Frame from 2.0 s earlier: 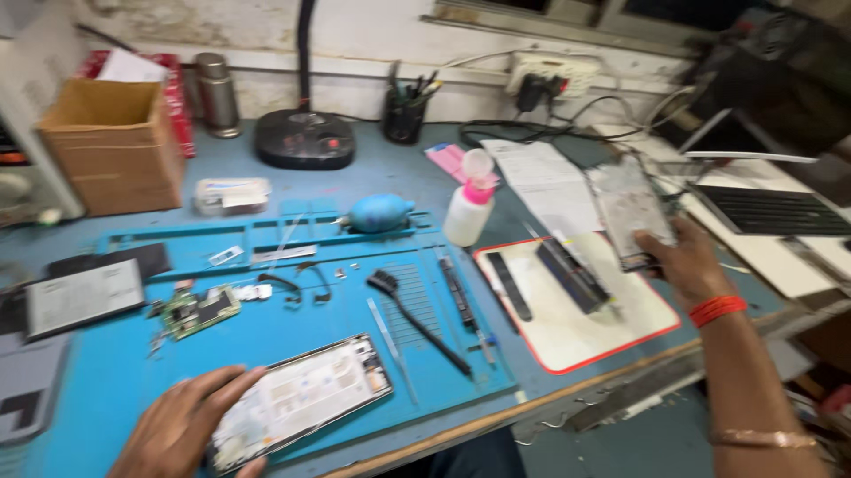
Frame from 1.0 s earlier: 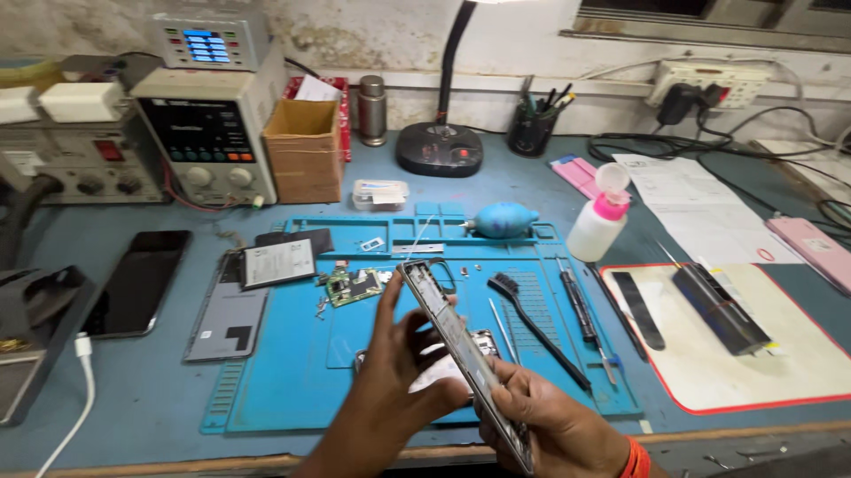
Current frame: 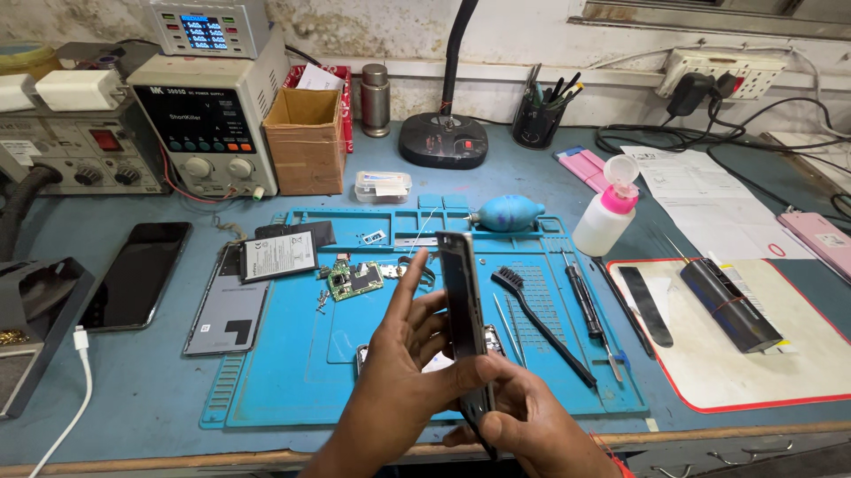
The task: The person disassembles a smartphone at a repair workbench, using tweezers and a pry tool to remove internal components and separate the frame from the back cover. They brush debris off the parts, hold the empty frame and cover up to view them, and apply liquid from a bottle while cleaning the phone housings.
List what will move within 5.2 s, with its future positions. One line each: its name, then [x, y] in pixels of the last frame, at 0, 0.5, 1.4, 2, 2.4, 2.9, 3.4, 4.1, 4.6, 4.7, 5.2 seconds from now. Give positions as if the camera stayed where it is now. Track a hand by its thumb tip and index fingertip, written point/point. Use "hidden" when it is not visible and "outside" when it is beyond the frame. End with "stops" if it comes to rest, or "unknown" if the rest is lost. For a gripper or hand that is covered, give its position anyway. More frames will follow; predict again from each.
phone mid-frame with black backing sheet: [465, 325] [467, 323] [475, 330] [491, 303] [485, 297] [472, 279] [469, 284] [471, 281] [469, 286] [469, 305] [455, 291]
left hand: [492, 362]/[419, 251] [449, 320]/[437, 276] [440, 308]/[459, 294] [449, 322]/[452, 292] [448, 318]/[447, 286] [434, 307]/[430, 275] [434, 315]/[431, 281] [442, 329]/[436, 278] [494, 384]/[458, 284] [484, 368]/[475, 291] [405, 313]/[483, 303]
right hand: [497, 411]/[444, 370] [493, 368]/[469, 340] [508, 359]/[478, 329] [529, 348]/[511, 319] [546, 338]/[508, 313] [540, 352]/[500, 323] [522, 367]/[490, 341] [519, 355]/[489, 335] [490, 405]/[485, 361] [481, 433]/[485, 369] [526, 353]/[513, 318]

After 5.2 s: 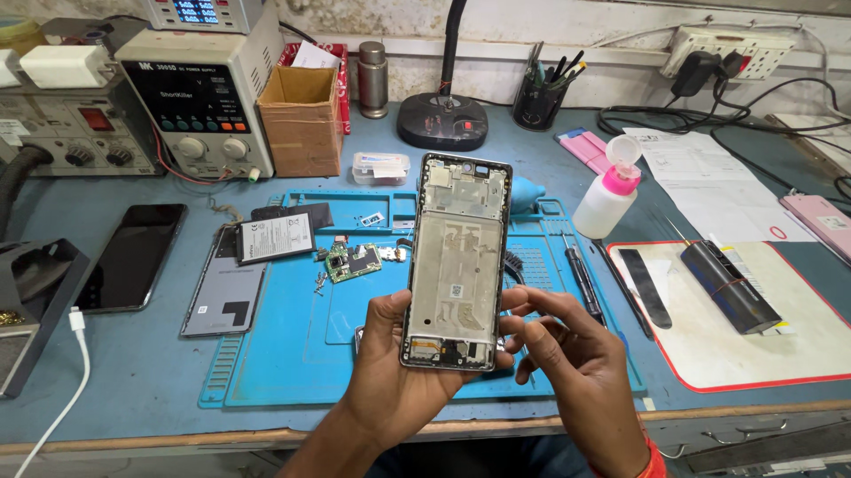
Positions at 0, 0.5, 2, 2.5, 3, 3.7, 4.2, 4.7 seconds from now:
phone mid-frame with black backing sheet: [456, 262] [384, 232] [396, 262] [382, 252] [336, 237] [364, 245] [385, 256] [412, 271]
silver phone mid-frame: [362, 345] [425, 359] [431, 315] [431, 315] [431, 315] [426, 317] [449, 300] [481, 247]
metal tweezers: hidden [496, 294] [507, 301] [541, 288] [549, 289] [493, 305] [527, 289] [548, 299]
left hand: [405, 283]/[484, 274] [307, 241]/[410, 215] [350, 259]/[415, 228] [351, 236]/[406, 213] [331, 242]/[330, 205] [361, 254]/[354, 211] [379, 265]/[378, 220] [408, 280]/[404, 235]
right hand: [528, 324]/[514, 290] [451, 378]/[449, 308] [508, 340]/[532, 341] [560, 292]/[564, 285] [537, 288]/[536, 294] [465, 355]/[485, 289] [507, 304]/[503, 307] [523, 291]/[517, 285]

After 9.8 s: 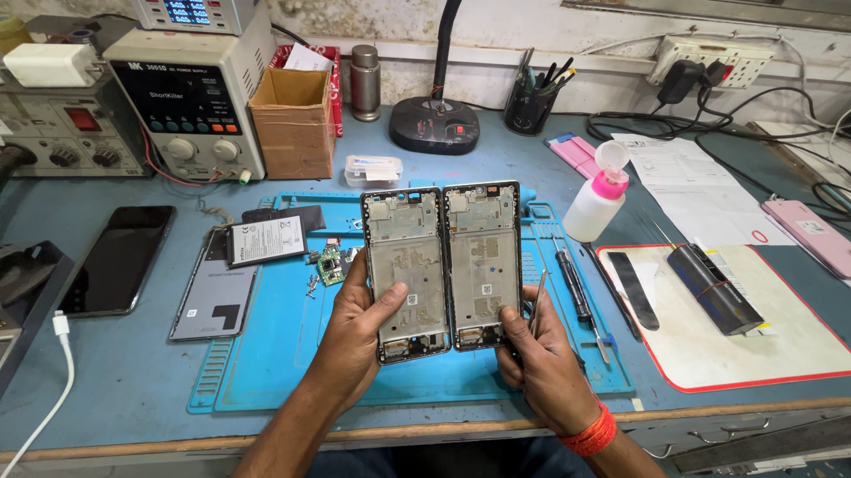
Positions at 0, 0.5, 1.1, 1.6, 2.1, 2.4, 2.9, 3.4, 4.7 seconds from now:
phone mid-frame with black backing sheet: [406, 275] [407, 274] [405, 275] [405, 278] [398, 290] [389, 326] [389, 368] [314, 370] [281, 353]
silver phone mid-frame: [483, 266] [484, 265] [481, 266] [479, 266] [484, 267] [488, 271] [486, 274] [471, 375] [433, 368]
left hand: [404, 286]/[397, 236] [405, 285]/[399, 236] [403, 285]/[396, 235] [401, 289]/[402, 244] [393, 298]/[397, 247] [387, 324]/[387, 251] [387, 351]/[403, 304] [317, 349]/[324, 315] [398, 408]/[404, 332]
right hand: [510, 309]/[500, 295] [511, 308]/[503, 296] [509, 307]/[499, 295] [510, 311]/[501, 296] [517, 309]/[506, 294] [519, 311]/[506, 299] [522, 311]/[509, 300] [504, 315]/[492, 325] [680, 294]/[708, 276]

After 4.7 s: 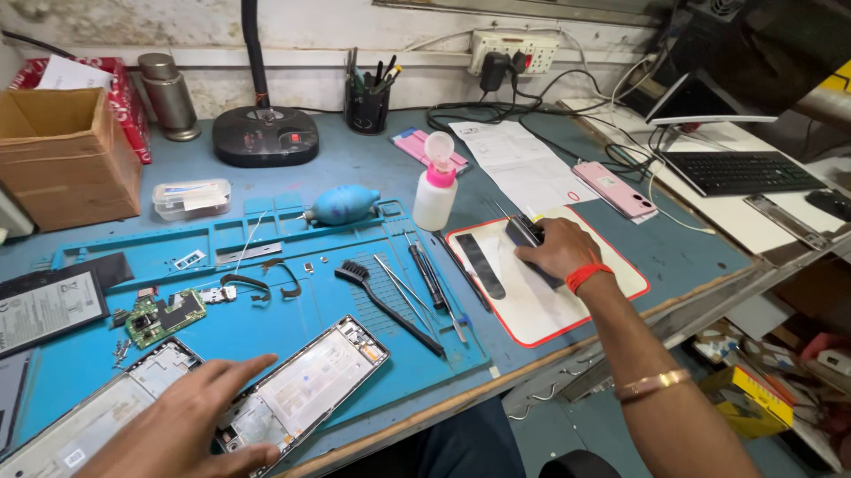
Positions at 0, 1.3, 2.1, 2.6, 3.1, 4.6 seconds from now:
black rotary tool with thin metal rod: [536, 246] outside outside outside outside outside
left hand: [268, 451]/[266, 365] outside/[234, 380] outside/[228, 382] outside/[227, 385] outside/[291, 471] outside
right hand: [522, 255]/[541, 234] outside/[435, 438] outside/[426, 454] outside/[412, 469] outside outside/[462, 454]

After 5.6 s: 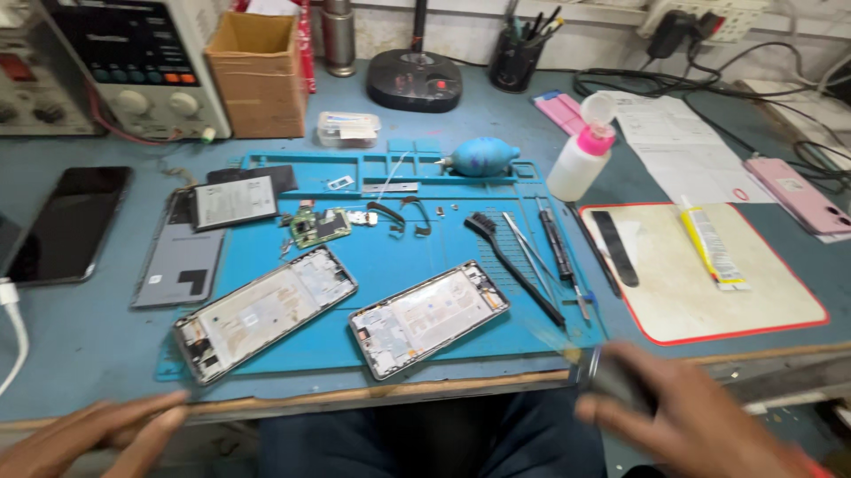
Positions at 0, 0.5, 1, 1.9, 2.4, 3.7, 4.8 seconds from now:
silver phone mid-frame: [428, 319] [428, 319] [428, 319] [423, 308] [434, 310] [448, 311] [421, 304]
black rotary tool with thin metal rod: [618, 382] [680, 275] [674, 280] stops
thin black pry tool: [598, 252] [598, 252] [587, 248] [671, 90] [657, 103] [666, 105] [463, 264]
right hand: [595, 410]/[608, 364] [649, 261]/[688, 253] [588, 252]/[605, 257] [647, 76]/[652, 83] [634, 86]/[644, 88] [650, 90]/[658, 96] [445, 272]/[447, 267]

